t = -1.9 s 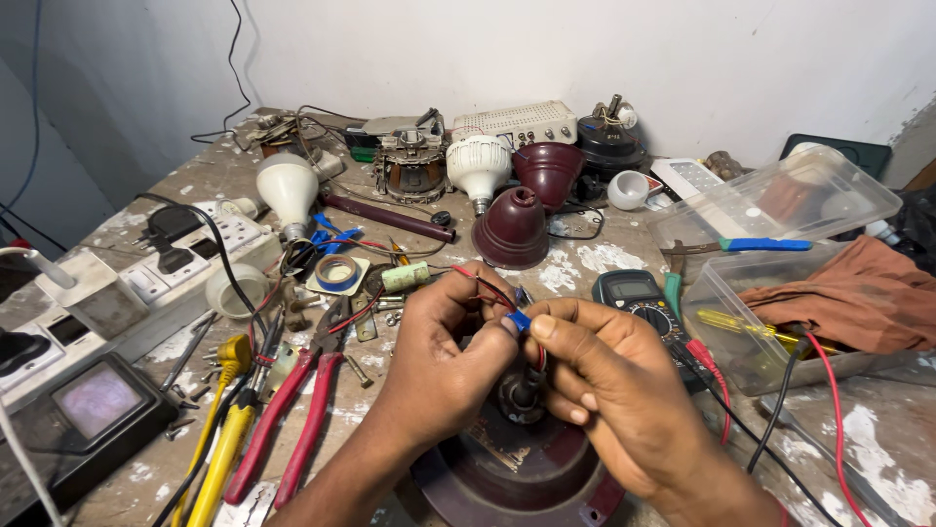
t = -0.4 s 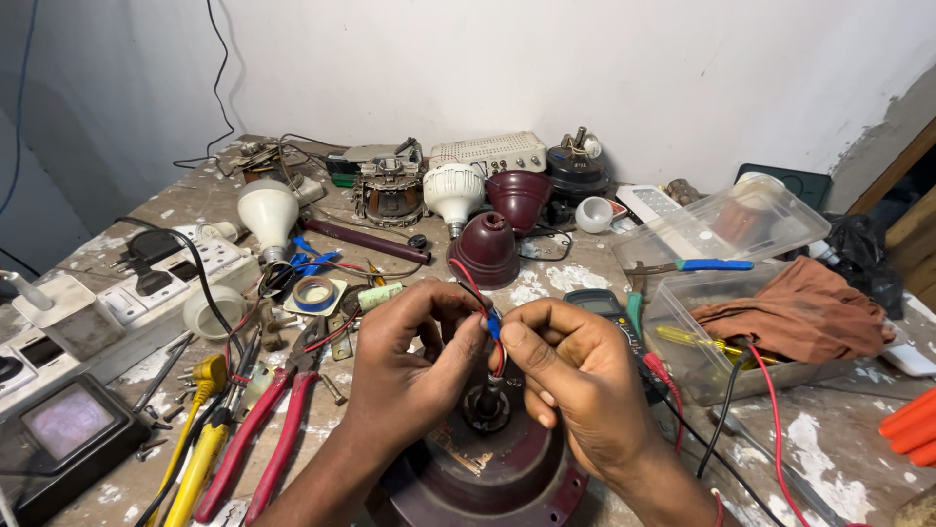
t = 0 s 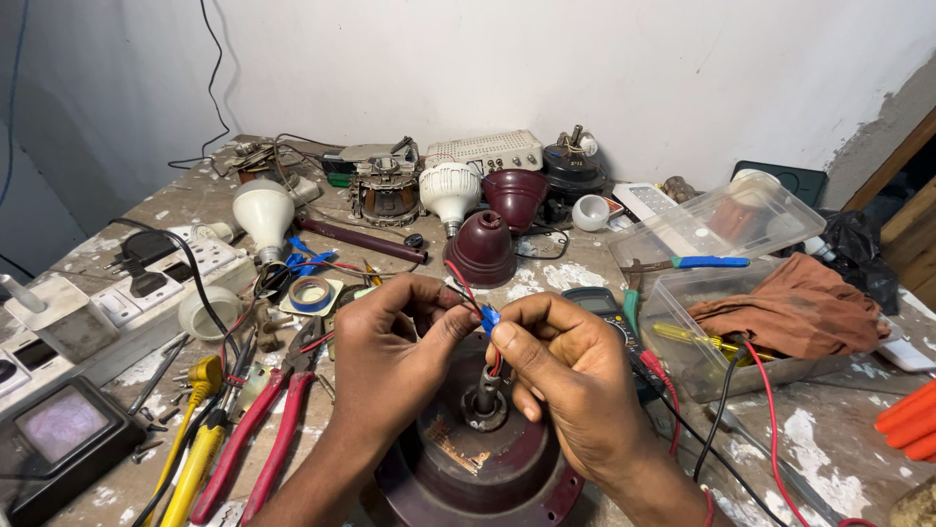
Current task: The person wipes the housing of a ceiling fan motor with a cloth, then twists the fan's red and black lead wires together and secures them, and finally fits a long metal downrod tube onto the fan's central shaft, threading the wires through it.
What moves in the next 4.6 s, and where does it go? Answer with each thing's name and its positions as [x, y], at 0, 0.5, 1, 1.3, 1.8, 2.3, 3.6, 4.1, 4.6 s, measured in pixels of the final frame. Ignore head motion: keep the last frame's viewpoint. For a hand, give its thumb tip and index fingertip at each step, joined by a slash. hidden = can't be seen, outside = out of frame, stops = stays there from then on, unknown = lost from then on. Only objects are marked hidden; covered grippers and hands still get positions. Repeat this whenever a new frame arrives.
blue tape piece: [490, 316] [497, 311] [499, 317] [498, 318] [507, 330] [507, 324] [481, 329] [479, 319] [470, 330]
red and black lead wires: [471, 293] [492, 289] [487, 294] [484, 294] [484, 295] [490, 299] [476, 300] [477, 294] [469, 302]
left hand: [468, 313]/[456, 305] [484, 331]/[487, 314] [489, 339]/[488, 333] [493, 337]/[487, 333] [494, 336]/[483, 336] [486, 330]/[493, 322] [465, 338]/[454, 351] [459, 324]/[459, 332] [451, 321]/[449, 333]
right hand: [509, 333]/[498, 334] [509, 328]/[504, 320] [527, 320]/[512, 301] [513, 327]/[510, 326] [524, 342]/[520, 334] [526, 329]/[520, 327] [496, 366]/[488, 336] [478, 376]/[479, 327] [492, 366]/[523, 307]

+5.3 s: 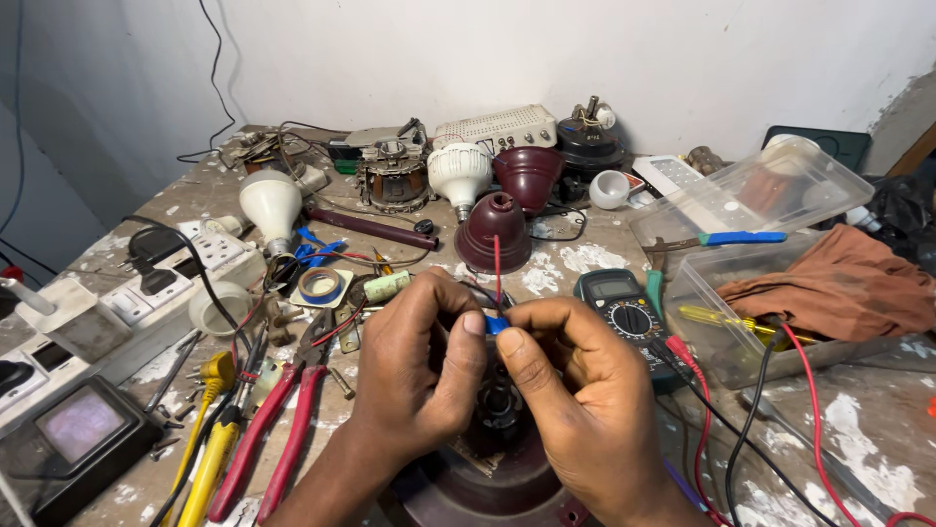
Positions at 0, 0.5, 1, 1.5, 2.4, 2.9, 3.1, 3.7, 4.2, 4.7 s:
blue tape piece: [496, 325] [493, 309] [507, 302] [519, 300] [519, 309] [525, 320] [527, 328] [522, 321] [514, 320] [506, 309]
red and black lead wires: [496, 293] [499, 289] [501, 280] [508, 278] [499, 281] [505, 289] [503, 291] [500, 288] [499, 292] [488, 285]
left hand: [474, 316]/[463, 320] [470, 301]/[455, 306] [462, 341]/[478, 303] [505, 322]/[503, 298] [509, 316]/[497, 319] [510, 335]/[496, 332] [514, 330]/[494, 330] [506, 329]/[496, 324] [504, 343]/[506, 329] [496, 325]/[488, 325]
right hand: [510, 346]/[501, 328] [517, 326]/[507, 315] [520, 322]/[507, 308] [531, 317]/[527, 266] [530, 327]/[534, 314] [540, 330]/[548, 314] [537, 348]/[544, 331] [545, 339]/[547, 322] [537, 326]/[536, 289] [531, 326]/[522, 332]

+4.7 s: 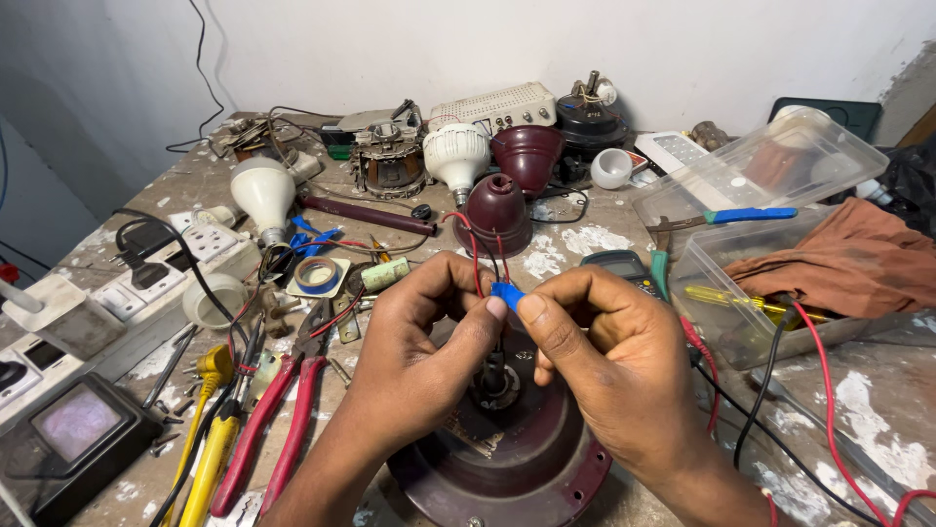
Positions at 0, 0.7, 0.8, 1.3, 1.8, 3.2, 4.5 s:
blue tape piece: [507, 294] [522, 299] [516, 305] [505, 305] [464, 299] [489, 330] [585, 265]
red and black lead wires: [488, 269] [499, 267] [497, 268] [490, 269] [454, 275] [483, 287] [518, 267]
left hand: [498, 311]/[489, 311] [508, 311]/[457, 276] [505, 318]/[467, 290] [499, 327]/[474, 321] [446, 309]/[436, 317] [466, 352]/[462, 315] [549, 307]/[531, 317]
right hand: [533, 310]/[524, 317] [531, 299]/[517, 279] [526, 301]/[508, 287] [501, 335]/[511, 315] [493, 330]/[493, 312] [531, 335]/[533, 322] [605, 271]/[594, 256]

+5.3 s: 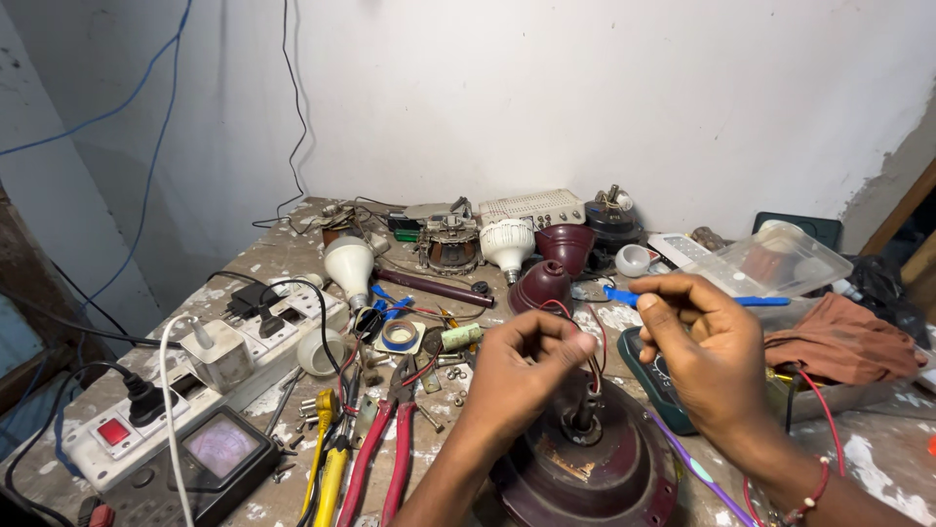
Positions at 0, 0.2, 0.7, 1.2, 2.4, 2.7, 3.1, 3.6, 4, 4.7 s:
blue tape piece: [622, 296] [607, 288] [487, 287] [359, 298] hidden hidden hidden hidden hidden hidden
red and black lead wires: [582, 340] [577, 339] [602, 366] [594, 344] [551, 347] [553, 348] [553, 349] [529, 335] [511, 350] [545, 380]
left hand: [585, 341]/[577, 350] [503, 292]/[540, 327] [472, 282]/[484, 290] [344, 305]/[350, 308] [370, 269]/[368, 265] [364, 286]/[355, 279] [381, 252]/[367, 247] [529, 360]/[521, 337] [509, 367]/[508, 360] [532, 382]/[529, 382]
right hand: [644, 302]/[634, 288] [636, 294]/[622, 277] [498, 285]/[484, 268] [594, 295]/[584, 285] [587, 371]/[582, 361] [586, 372]/[584, 362] [597, 356]/[597, 349] [550, 373]/[557, 356] [544, 379]/[548, 372] [583, 376]/[581, 376]

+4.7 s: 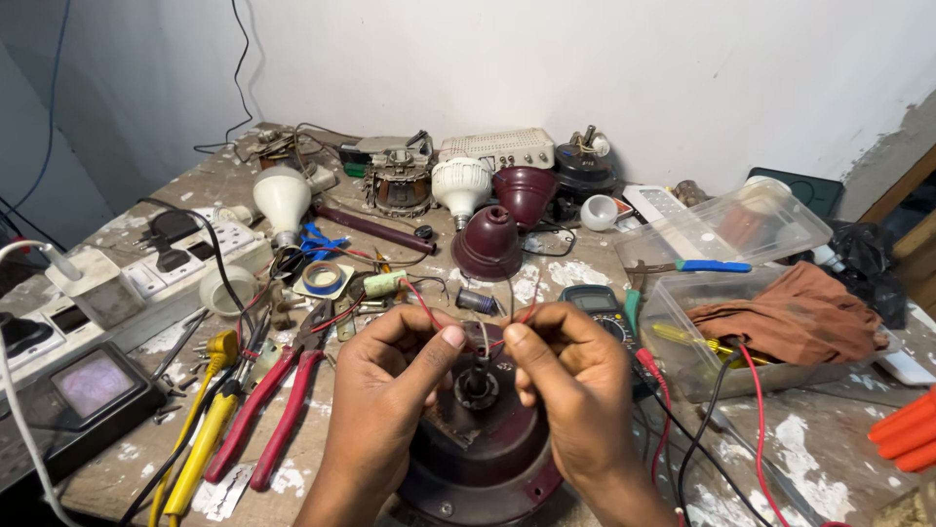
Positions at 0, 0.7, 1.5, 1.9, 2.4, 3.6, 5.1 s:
red and black lead wires: [480, 334] [498, 329] [484, 327] [497, 333] [498, 333] [489, 367] [499, 360]
left hand: [456, 336]/[456, 335] [463, 336]/[467, 333] [372, 327]/[370, 298] [396, 340]/[368, 294] [393, 353]/[382, 339] [418, 414]/[458, 369] [384, 376]/[383, 363]
right hand: [515, 333]/[513, 332] [544, 329]/[539, 324] [528, 339]/[529, 336] [526, 346]/[528, 337] [528, 341]/[532, 329] [482, 399]/[513, 389] [505, 388]/[535, 381]

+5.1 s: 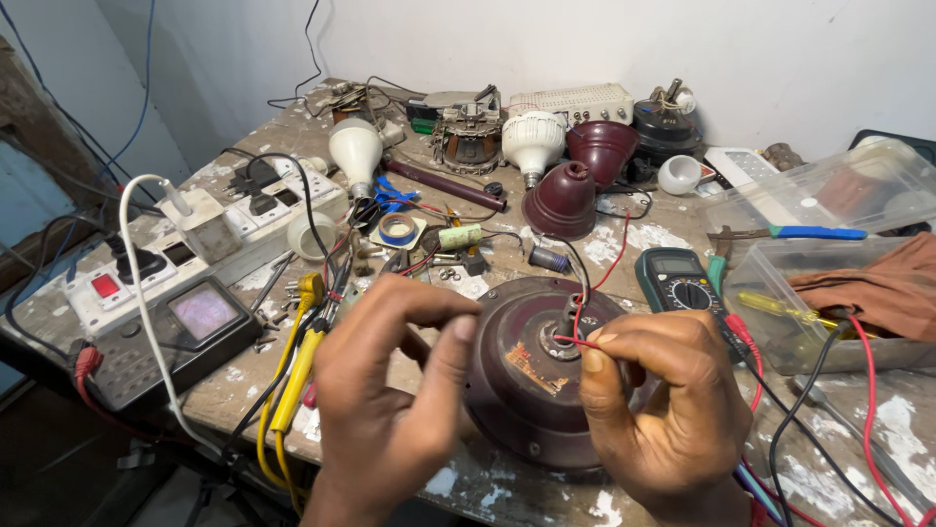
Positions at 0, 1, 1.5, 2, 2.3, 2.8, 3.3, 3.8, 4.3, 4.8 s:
red and black lead wires: [581, 315] [550, 315] [554, 314] [564, 275] [564, 275] [560, 264] [548, 264] [556, 282] [558, 271] [529, 258]
maroon ceiling fan motor: [553, 369] [553, 369] [553, 369] [553, 369] [553, 369] [570, 372] [547, 378] [546, 383] [547, 372] [520, 350]
left hand: [471, 321]/[471, 308] [450, 329]/[453, 321] [494, 351]/[487, 343] [474, 312]/[471, 314] [523, 340]/[516, 311] [566, 314]/[540, 293] [556, 310]/[545, 284] [561, 320]/[549, 295] [555, 309]/[551, 287] [520, 286]/[516, 268]
right hand: [588, 342]/[623, 336] [532, 346]/[563, 333] [538, 343]/[571, 334] [650, 302]/[645, 277] [630, 279]/[634, 246] [573, 277]/[566, 268] [571, 271]/[563, 261] [585, 312]/[581, 295] [585, 302]/[585, 289] [546, 274]/[548, 265]

